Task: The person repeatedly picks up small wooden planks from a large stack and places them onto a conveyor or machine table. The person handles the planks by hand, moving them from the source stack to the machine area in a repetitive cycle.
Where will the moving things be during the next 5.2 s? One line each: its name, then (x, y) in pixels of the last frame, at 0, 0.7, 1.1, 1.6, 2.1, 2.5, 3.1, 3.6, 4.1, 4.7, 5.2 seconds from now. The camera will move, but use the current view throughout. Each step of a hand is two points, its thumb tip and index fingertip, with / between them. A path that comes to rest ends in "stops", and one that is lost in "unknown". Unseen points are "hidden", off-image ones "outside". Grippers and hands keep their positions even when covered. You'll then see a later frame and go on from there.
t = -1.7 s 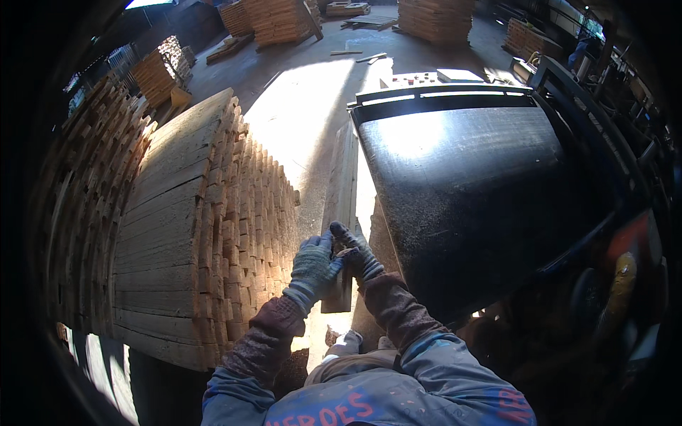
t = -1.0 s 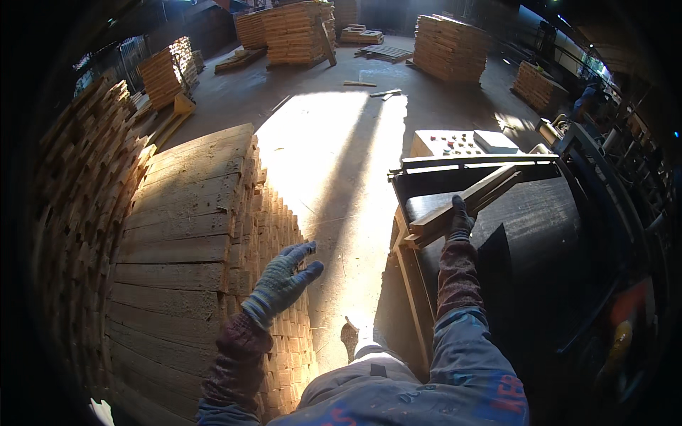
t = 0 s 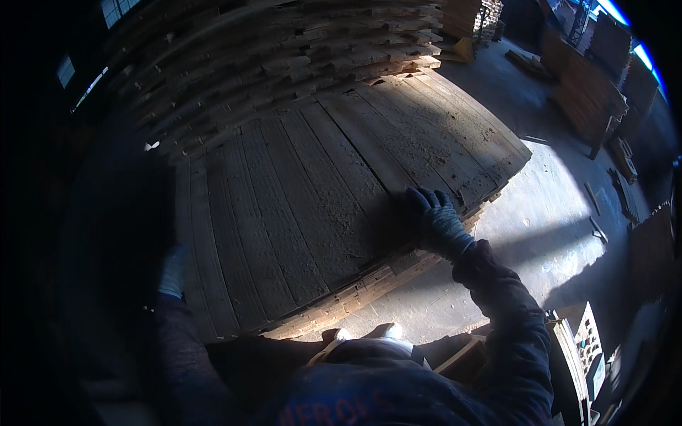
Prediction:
large bundle of wooden planks: (266, 218) (271, 218) (292, 208) (294, 203) (270, 216) (278, 203) (242, 222) (265, 230) (260, 226) (271, 202) (271, 202)
left hand: (185, 246)/(188, 245) (199, 239)/(198, 242) (209, 225)/(217, 224) (211, 219)/(224, 212) (203, 222)/(214, 212) (227, 227)/(235, 217) (171, 255)/(181, 245) (268, 230)/(221, 207) (215, 220)/(200, 219) (401, 143)/(382, 150) (417, 141)/(409, 144)
right hand: (419, 230)/(408, 195) (388, 220)/(384, 185) (369, 159)/(367, 159) (341, 169)/(332, 162) (310, 172)/(299, 180) (295, 177)/(288, 182) (282, 174)/(271, 172) (289, 222)/(305, 162) (308, 186)/(318, 151) (507, 133)/(516, 135) (502, 121)/(499, 126)

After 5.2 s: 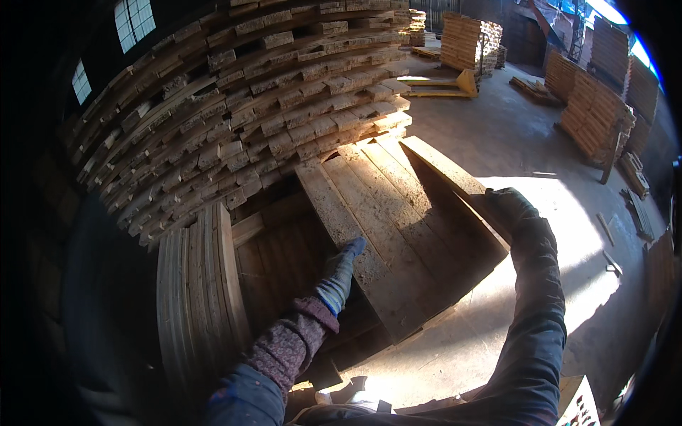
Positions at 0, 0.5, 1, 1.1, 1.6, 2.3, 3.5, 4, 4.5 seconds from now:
large bundle of wooden planks: (199, 293) (199, 293) (199, 293) (196, 318) (196, 321) (217, 325) hidden outside outside
left hand: (357, 242)/(355, 239) (165, 290)/(177, 281) (152, 341)/(138, 321) (166, 333)/(152, 319) (158, 330)/(155, 318) (165, 310)/(174, 304) outside (564, 317)/(565, 267) (376, 227)/(368, 229)
right hand: (483, 193)/(481, 199) (464, 197)/(459, 193) (469, 198)/(466, 184) (486, 204)/(483, 187) (270, 309)/(270, 267) (253, 310)/(262, 286) unknown

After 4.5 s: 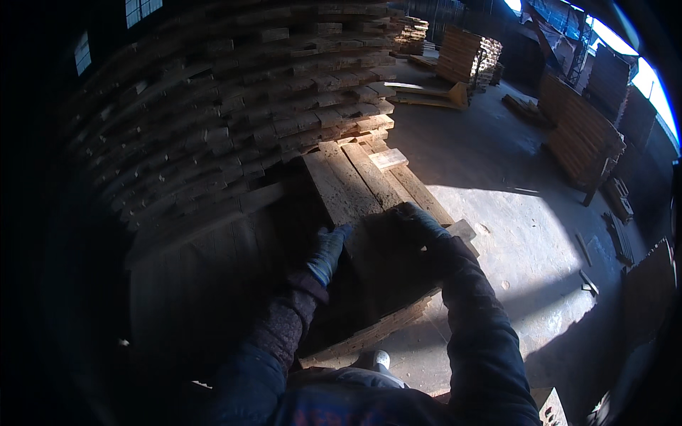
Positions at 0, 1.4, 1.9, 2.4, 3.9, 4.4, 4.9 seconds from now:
small stack of wooden planks: (373, 218) (366, 224) (504, 288) (498, 279) (358, 257) stops
few wooden slats: hidden (323, 213) (351, 198) (371, 264) (117, 302) (164, 295) (375, 240)
left hand: (341, 223)/(334, 225) (347, 208)/(330, 182) (339, 225)/(342, 195) (343, 317)/(354, 256) (124, 324)/(121, 298) (150, 296)/(159, 285) (132, 296)/(130, 289)
right hand: (393, 211)/(394, 208) (372, 215)/(367, 212) (523, 318)/(520, 302) (520, 310)/(516, 293) (193, 243)/(188, 207) (156, 320)/(170, 309) (382, 266)/(396, 249)

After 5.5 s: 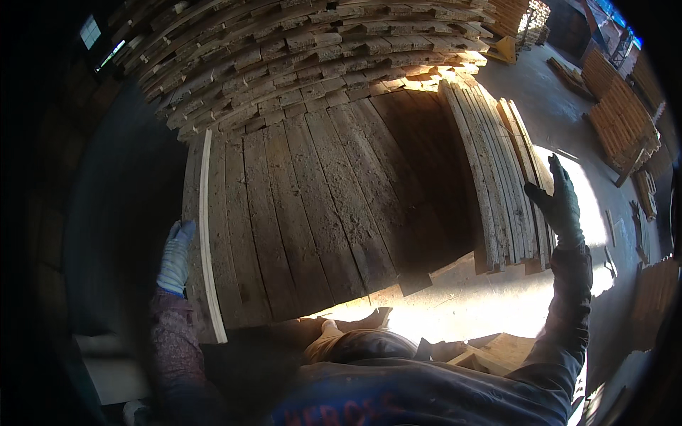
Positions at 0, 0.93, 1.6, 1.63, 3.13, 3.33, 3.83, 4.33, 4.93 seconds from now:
large bundle of wooden planks: (288, 224) (285, 228) (292, 212) (293, 213) (450, 179) (450, 179) (420, 202) (404, 272) outside
left hand: (200, 221)/(199, 215) (225, 231)/(237, 223) (244, 243)/(252, 233) (245, 249)/(252, 239) (380, 157)/(362, 146) (376, 159)/(366, 150) (325, 165)/(329, 161) (360, 179)/(370, 178) outside
right hand: (519, 200)/(540, 165) (348, 307)/(334, 282) (314, 202)/(319, 190) (307, 206)/(318, 189) (536, 156)/(528, 156) (532, 166)/(526, 160) (506, 209)/(496, 207) (477, 328)/(494, 301) outside

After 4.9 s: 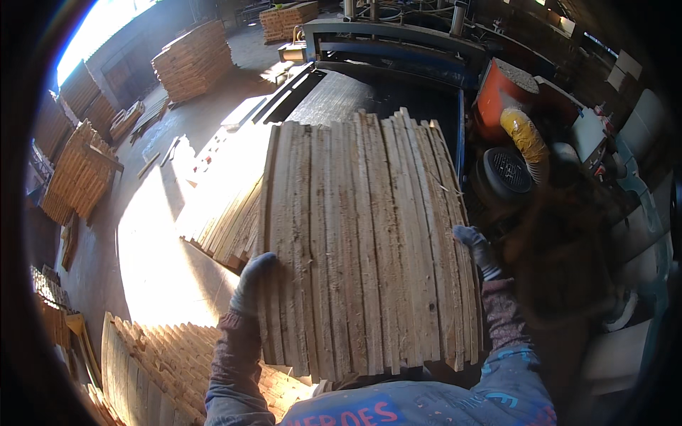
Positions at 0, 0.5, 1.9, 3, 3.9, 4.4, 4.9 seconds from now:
large bundle of wooden planks: (364, 243) (423, 241) (379, 226) (379, 226) hidden hidden hidden
single wooden plank: hidden hidden (518, 260) (362, 202) (98, 331) (106, 356) (96, 353)
large bundle of wooden planks: hidden hidden hidden (119, 391) (145, 414) (121, 401) (107, 387)
left hand: (264, 263)/(275, 260) (366, 219)/(355, 208) (198, 177)/(198, 174) (137, 321)/(134, 319) outside outside outside
right hand: (458, 235)/(446, 231) (493, 255)/(482, 254) (516, 264)/(531, 254) (356, 190)/(345, 199) (96, 332)/(96, 334) (105, 359)/(109, 362) (94, 364)/(104, 372)

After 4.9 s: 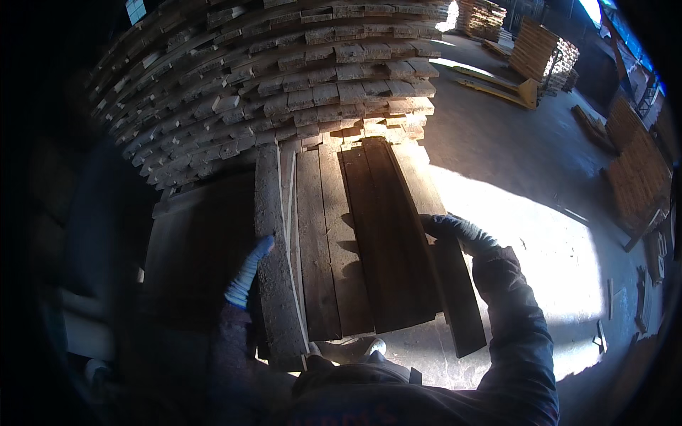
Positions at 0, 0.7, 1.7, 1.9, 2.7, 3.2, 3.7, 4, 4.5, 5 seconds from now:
single wooden plank: (439, 234) (408, 236) hidden hidden hidden hidden hidden hidden hidden hidden
large bundle of wooden planks: (352, 240) (344, 246) (186, 281) (191, 277) (195, 268) (201, 266) (211, 242) (207, 241) (224, 265) (216, 269)
few wooden slats: hidden hidden hidden hidden (305, 173) (305, 173) (321, 165) (323, 169) (283, 258) (269, 261)
left hand: (244, 255)/(249, 248) (278, 255)/(268, 237) (195, 268)/(185, 250) (213, 258)/(202, 229) (255, 277)/(252, 256) (276, 272)/(268, 248) (272, 278)/(265, 252) (268, 280)/(261, 254) (275, 270)/(268, 240) (171, 264)/(177, 262)
right hand: (422, 215)/(408, 215) (413, 216)/(393, 212) (204, 272)/(230, 230) (221, 266)/(244, 234) (334, 239)/(347, 214) (343, 314)/(333, 263) (346, 183)/(339, 155) (340, 187)/(333, 161) (291, 234)/(295, 222) (296, 250)/(298, 234)

